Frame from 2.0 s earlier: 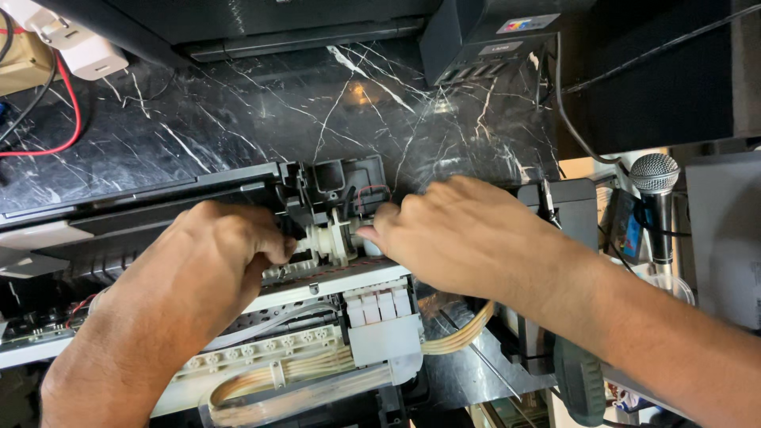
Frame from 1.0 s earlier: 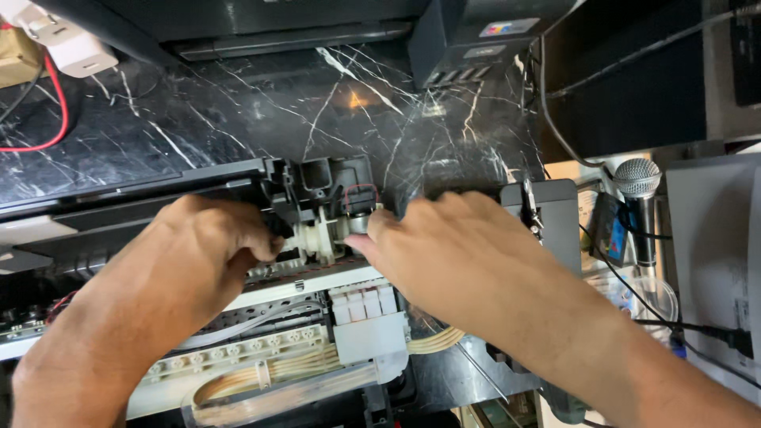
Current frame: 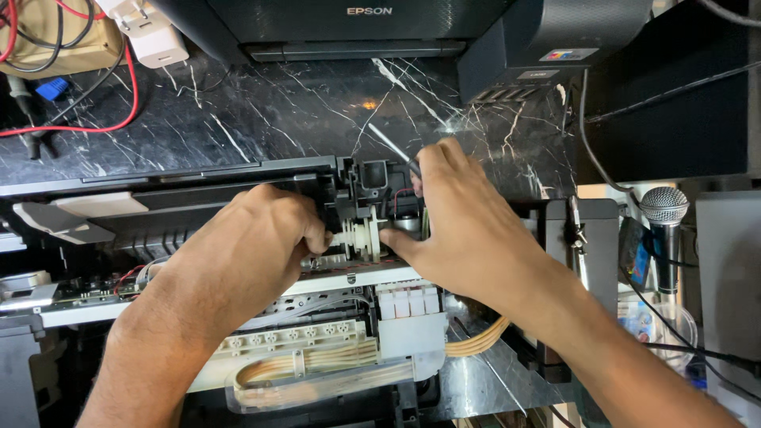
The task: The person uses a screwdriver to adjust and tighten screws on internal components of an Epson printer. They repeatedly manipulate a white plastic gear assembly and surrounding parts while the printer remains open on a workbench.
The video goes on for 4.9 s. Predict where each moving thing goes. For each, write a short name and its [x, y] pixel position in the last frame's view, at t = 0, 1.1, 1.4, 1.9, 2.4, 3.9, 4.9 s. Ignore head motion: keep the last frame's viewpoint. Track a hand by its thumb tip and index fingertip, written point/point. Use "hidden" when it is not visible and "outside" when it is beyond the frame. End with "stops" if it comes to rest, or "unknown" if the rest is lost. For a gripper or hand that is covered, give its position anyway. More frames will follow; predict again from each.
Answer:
small black-handled screwdriver: [404, 158] [429, 163] [425, 156] [435, 178] [426, 211] [411, 211] [397, 233]
left hand: [283, 246]/[321, 251] [286, 245]/[320, 250] [283, 247]/[321, 255] [281, 259]/[322, 261] [302, 254]/[323, 252] [291, 275]/[330, 262] [266, 265]/[322, 268]
right hand: [383, 241]/[416, 198] [398, 241]/[434, 208] [410, 239]/[432, 205] [420, 217]/[425, 223] [413, 246]/[445, 250] [391, 254]/[449, 225] [417, 247]/[448, 247]

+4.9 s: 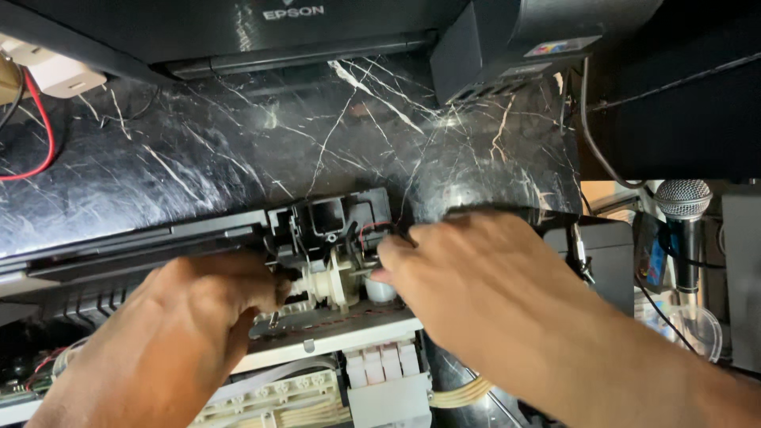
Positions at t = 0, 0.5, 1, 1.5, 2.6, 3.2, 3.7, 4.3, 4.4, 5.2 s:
small black-handled screwdriver: [366, 271] [350, 265] [372, 252] [372, 250] [367, 256] hidden hidden hidden hidden hidden
left hand: [216, 322]/[285, 315] [224, 303]/[273, 307] [240, 298]/[269, 308] [232, 305]/[269, 308] [249, 298]/[279, 293] [250, 291]/[271, 301] [259, 296]/[269, 309] [261, 295]/[273, 298] stops
right hand: [389, 288]/[428, 282] [365, 266]/[423, 282] [353, 251]/[435, 285] [349, 259]/[429, 271] [357, 290]/[417, 281] [453, 279]/[396, 271] [424, 288]/[411, 310] [350, 295]/[384, 273] [350, 295]/[387, 275] [362, 280]/[410, 294]

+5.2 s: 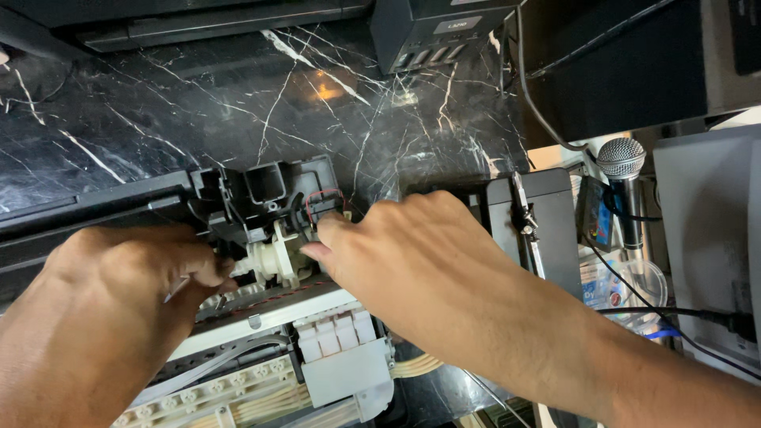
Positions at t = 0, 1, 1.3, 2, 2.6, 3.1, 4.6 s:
left hand: [206, 282]/[228, 285] [199, 286]/[227, 283] [205, 283]/[227, 283] [202, 284]/[224, 287] [193, 285]/[227, 289] [182, 287]/[220, 285] [157, 307]/[224, 292]
right hand: [315, 254]/[366, 265] [407, 250]/[358, 216] [367, 232]/[323, 215] [393, 233]/[346, 269] [325, 252]/[357, 255] [311, 256]/[350, 264] [326, 256]/[352, 243]

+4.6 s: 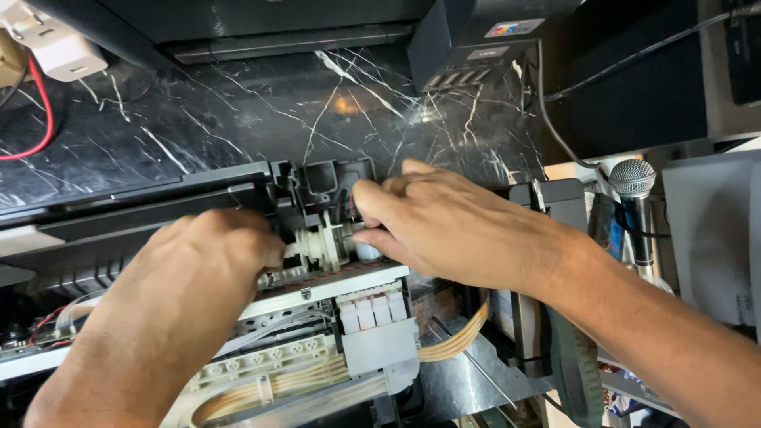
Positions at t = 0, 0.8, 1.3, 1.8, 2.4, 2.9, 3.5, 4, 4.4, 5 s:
small black-handled screwdriver: hidden hidden hidden hidden hidden hidden [415, 238] [427, 237] [465, 232] [456, 247]
white plastic gear and roller shaft: [302, 246] [281, 263] [289, 255] [297, 248] [307, 241] [308, 246] [314, 240] [312, 242] [307, 242] [306, 243]
left hand: [212, 286]/[268, 278] [197, 251]/[235, 243] [206, 270]/[236, 256] [281, 263]/[287, 245] [280, 245]/[270, 227] [268, 244]/[268, 235] [252, 249]/[281, 228] [254, 238]/[282, 225] [261, 247]/[274, 251] [281, 255]/[286, 267]
right hand: [363, 247]/[388, 236] [355, 238]/[385, 228] [367, 239]/[369, 229] [358, 240]/[374, 229] [356, 241]/[372, 227] [353, 246]/[371, 231] [376, 263]/[405, 263] [399, 259]/[419, 256] [438, 243]/[457, 245] [430, 255]/[451, 258]

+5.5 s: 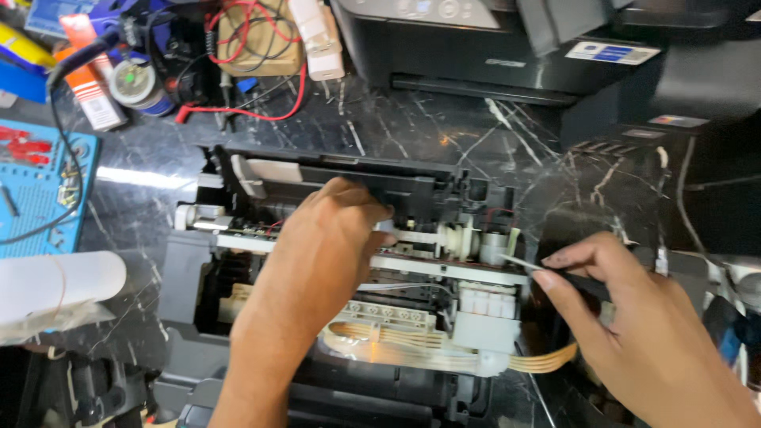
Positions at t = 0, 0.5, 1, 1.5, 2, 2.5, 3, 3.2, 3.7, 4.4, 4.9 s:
small black-handled screwdriver: [559, 275] [546, 271] [555, 262] [509, 273] [515, 273] [521, 283] [516, 282] [515, 282] [515, 280] [514, 276] [511, 272]
left hand: [387, 244]/[382, 234] [374, 230]/[392, 224] [371, 245]/[390, 252] [361, 243]/[388, 242] [360, 254]/[385, 255] [360, 246]/[384, 256] [373, 239]/[386, 247] [374, 247]/[388, 245] [355, 256]/[380, 246] [341, 253]/[380, 245] [359, 249]/[381, 251]
right hand: [541, 283]/[555, 271] [538, 280]/[542, 260] [528, 266]/[548, 248] [497, 266]/[517, 266] [504, 265]/[521, 266] [507, 272]/[523, 275] [503, 272]/[517, 275] [502, 271]/[517, 272] [502, 270]/[514, 275] [501, 269]/[514, 272] [501, 266]/[513, 268]

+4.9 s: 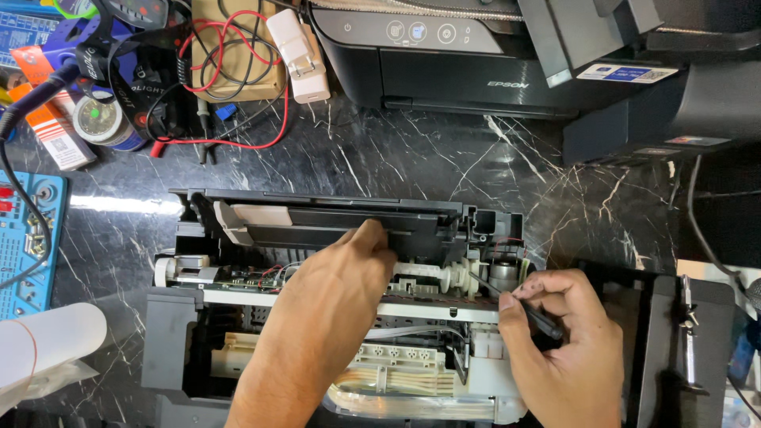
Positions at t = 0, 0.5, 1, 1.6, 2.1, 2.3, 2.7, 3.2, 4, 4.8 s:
small black-handled screwdriver: [521, 304] [521, 307] [518, 305] [561, 296] [597, 302] [583, 305] [571, 300] [565, 298] [558, 299] [549, 295]
left hand: [356, 285]/[379, 285] [366, 284]/[379, 284] [373, 268]/[388, 276] [372, 267]/[379, 276] [396, 271]/[390, 278] [396, 274]/[379, 276] [401, 267]/[369, 288] [400, 270]/[398, 269] [364, 253]/[365, 259] [402, 270]/[363, 273]
right hand: [509, 299]/[522, 300] [509, 302]/[523, 302] [504, 299]/[518, 299] [562, 288]/[578, 298] [593, 303]/[594, 294] [581, 308]/[581, 297] [572, 305]/[571, 295] [566, 303]/[566, 292] [560, 301]/[561, 291] [549, 296]/[554, 288]

